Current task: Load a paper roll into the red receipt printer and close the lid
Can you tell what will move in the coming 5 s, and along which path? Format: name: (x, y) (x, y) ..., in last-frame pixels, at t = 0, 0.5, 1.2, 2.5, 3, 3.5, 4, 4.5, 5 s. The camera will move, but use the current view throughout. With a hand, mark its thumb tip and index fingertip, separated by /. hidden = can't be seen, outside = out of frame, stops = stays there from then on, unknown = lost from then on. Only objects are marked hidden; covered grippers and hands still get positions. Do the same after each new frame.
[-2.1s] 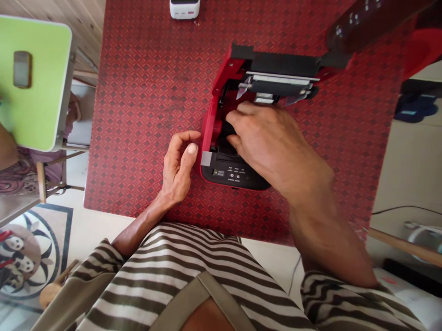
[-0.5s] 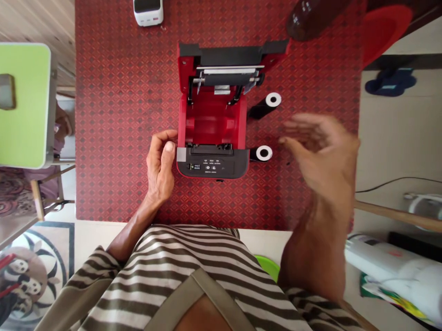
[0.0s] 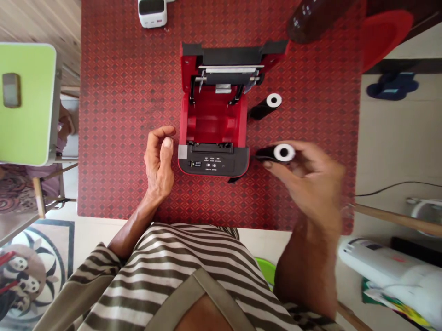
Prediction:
red and black receipt printer: (217, 118) (217, 118) (217, 118) (219, 119) (218, 126) (218, 130) (218, 128) (217, 128) (221, 131)
black paper roll with white end: (276, 154) (261, 129) (209, 130) (208, 125) stops
left hand: (170, 145)/(172, 133) (228, 193)/(204, 139) (194, 184)/(211, 159) (206, 157)/(213, 156) (210, 161)/(215, 157) (217, 170)/(213, 151) (211, 185)/(198, 139) (204, 181)/(194, 139) (180, 150)/(181, 134)
right hand: (257, 161)/(271, 148) (250, 143)/(234, 123) (215, 138)/(208, 138) (373, 169)/(336, 143) (236, 144)/(221, 132) (239, 159)/(211, 135) (235, 167)/(215, 134) (235, 169)/(224, 132) (240, 179)/(242, 149)

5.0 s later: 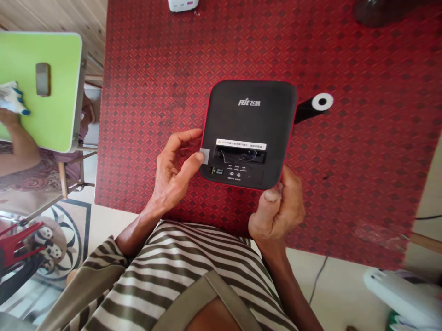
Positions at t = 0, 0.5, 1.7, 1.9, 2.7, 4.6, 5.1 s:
red and black receipt printer: (248, 133) (247, 133) (245, 120) stops
black paper roll with white end: (313, 107) (313, 107) (313, 107) (313, 107) (313, 107) (313, 107) (343, 103)
black paper roll with white end: (235, 128) (235, 128) (235, 128) (235, 128) (231, 121) (285, 173) (285, 173)
left hand: (200, 153)/(201, 134) (195, 150)/(201, 135) (202, 151)/(198, 132) (198, 152)/(197, 123) (177, 143)/(195, 126) (180, 137)/(195, 128) (179, 136)/(193, 126)
right hand: (265, 191)/(273, 158) (263, 192)/(272, 157) (290, 176)/(297, 149) (252, 141)/(231, 131) (228, 121)/(224, 124) (311, 126)/(328, 107) (306, 115)/(325, 97)

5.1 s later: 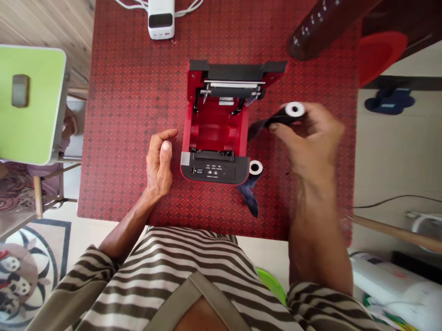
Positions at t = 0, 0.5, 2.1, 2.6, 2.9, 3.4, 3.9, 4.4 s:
red and black receipt printer: (218, 128) (218, 128) (218, 128) (218, 128) (218, 128) (219, 129) (222, 136) (220, 137)
black paper roll with white end: (287, 114) (296, 141) (209, 134) stops
left hand: (164, 142)/(176, 134) (214, 202)/(203, 142) (216, 168)/(209, 154) (206, 163)/(211, 153) (205, 157)/(213, 156) (213, 167)/(214, 160) (211, 175)/(215, 165) (202, 181)/(202, 140)
right hand: (266, 124)/(278, 110) (259, 154)/(258, 122) (215, 131)/(209, 137) (224, 143)/(212, 149) (275, 129)/(261, 122) (250, 84)/(232, 77) (238, 152)/(217, 142) (240, 164)/(213, 148)

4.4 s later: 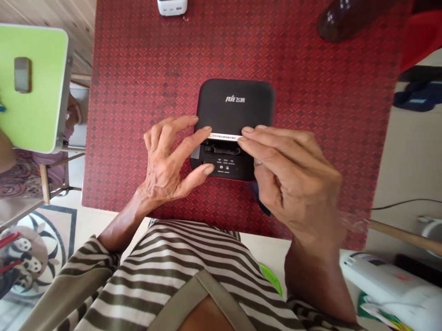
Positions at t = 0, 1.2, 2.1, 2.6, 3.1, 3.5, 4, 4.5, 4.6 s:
red and black receipt printer: (233, 129) (235, 130) (234, 131) (232, 125) (232, 116) stops
black paper roll with white end: (223, 127) (223, 127) (223, 127) (223, 127) (223, 127) (220, 122) (226, 123) (366, 89) (358, 89)
left hand: (212, 176)/(214, 131) (196, 152)/(192, 131) (197, 146)/(195, 124) (197, 145)/(194, 125) (194, 148)/(192, 125) (174, 135)/(185, 125) (179, 134)/(189, 128) stops
right hand: (254, 158)/(227, 140) (278, 161)/(283, 133) (254, 169)/(276, 146) (254, 170)/(273, 148) (229, 132)/(218, 131) (222, 123)/(214, 127) (227, 128)/(218, 123) (318, 102)/(344, 84) (315, 102)/(345, 83)

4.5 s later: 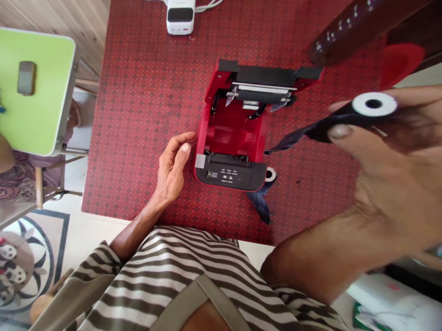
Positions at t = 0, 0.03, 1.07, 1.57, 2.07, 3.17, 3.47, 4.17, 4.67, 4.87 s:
black paper roll with white end: (356, 114) (349, 113) (279, 126) stops
black paper roll with white end: (269, 176) (269, 176) (269, 176) (268, 174) (299, 154) (227, 134) stops
left hand: (185, 144)/(194, 137) (186, 144)/(194, 137) (189, 144)/(195, 138) (188, 147)/(192, 137) (236, 216)/(223, 146) (210, 159)/(223, 158) (212, 157)/(221, 155) (216, 154)/(224, 153) (220, 155)/(227, 157) (222, 157)/(229, 159)
right hand: (314, 122)/(336, 107) (311, 121)/(337, 105) (279, 167)/(284, 152) (258, 180)/(255, 165) (268, 162)/(266, 144) (238, 133)/(226, 137) (229, 131)/(222, 138) (237, 154)/(214, 156) (245, 157)/(225, 166) (245, 161)/(230, 166)

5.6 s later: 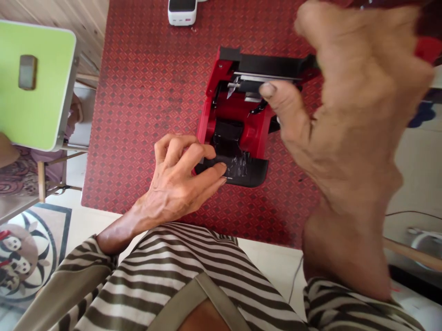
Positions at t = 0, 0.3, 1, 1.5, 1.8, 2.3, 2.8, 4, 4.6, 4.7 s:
red and black receipt printer: (237, 123) (235, 133) (238, 135) (239, 135) (238, 135) (238, 137) (236, 138) (235, 124) stops
left hand: (211, 171)/(224, 170) (215, 174)/(224, 167) (225, 181)/(229, 158) (227, 196)/(221, 135) (227, 199)/(215, 133) (197, 155)/(197, 140) (200, 153)/(198, 139) (183, 142)/(184, 130) (179, 140)/(187, 133) (180, 140)/(188, 133)
right hand: (265, 77)/(283, 20) (264, 103)/(249, 89) (251, 169)/(226, 141) (246, 173)/(263, 128) (244, 176)/(262, 134) (261, 183)/(282, 156) (260, 186)/(279, 159) (229, 131)/(214, 130) (226, 133)/(216, 125) (228, 136)/(217, 128)

